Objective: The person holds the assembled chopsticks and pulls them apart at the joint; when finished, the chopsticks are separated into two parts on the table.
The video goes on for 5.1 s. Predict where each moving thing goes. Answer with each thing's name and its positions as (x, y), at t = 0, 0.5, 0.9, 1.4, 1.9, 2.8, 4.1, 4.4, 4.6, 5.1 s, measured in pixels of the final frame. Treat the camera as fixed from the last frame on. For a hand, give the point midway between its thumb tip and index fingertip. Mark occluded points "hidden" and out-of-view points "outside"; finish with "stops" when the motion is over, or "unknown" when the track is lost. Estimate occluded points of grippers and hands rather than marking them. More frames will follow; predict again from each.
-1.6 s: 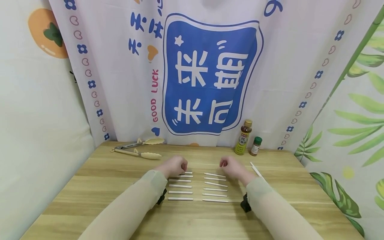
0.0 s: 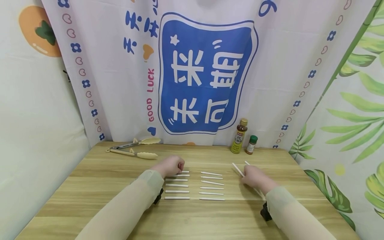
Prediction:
white chopstick (tip section): (246, 179) (216, 172) (208, 175) (204, 178) (251, 172) (210, 204) stops
white chopstick (tip section): (259, 175) (259, 175) (259, 175) (259, 175) (259, 175) (259, 175) hidden (256, 172) (239, 165) (212, 173)
white chopstick handle section: hidden hidden hidden hidden (152, 171) (179, 204) stops
left hand: (176, 171) (180, 164) (195, 174) (189, 181) (154, 175) (173, 203) (172, 203) (172, 203) (172, 204) (174, 201)
right hand: (238, 178) (210, 172) (199, 176) (202, 181) (234, 174) (204, 203) unknown

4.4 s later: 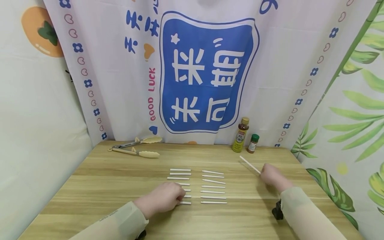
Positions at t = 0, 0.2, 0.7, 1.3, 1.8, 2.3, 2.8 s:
white chopstick (tip section): (257, 171) (240, 163) (213, 171) (203, 180) (203, 183) (251, 163) hidden
left hand: (174, 201) (174, 202) (175, 199) (187, 180) (191, 185) (157, 167) unknown
right hand: (255, 172) (240, 166) (210, 174) (201, 183) (202, 184) (238, 164) unknown

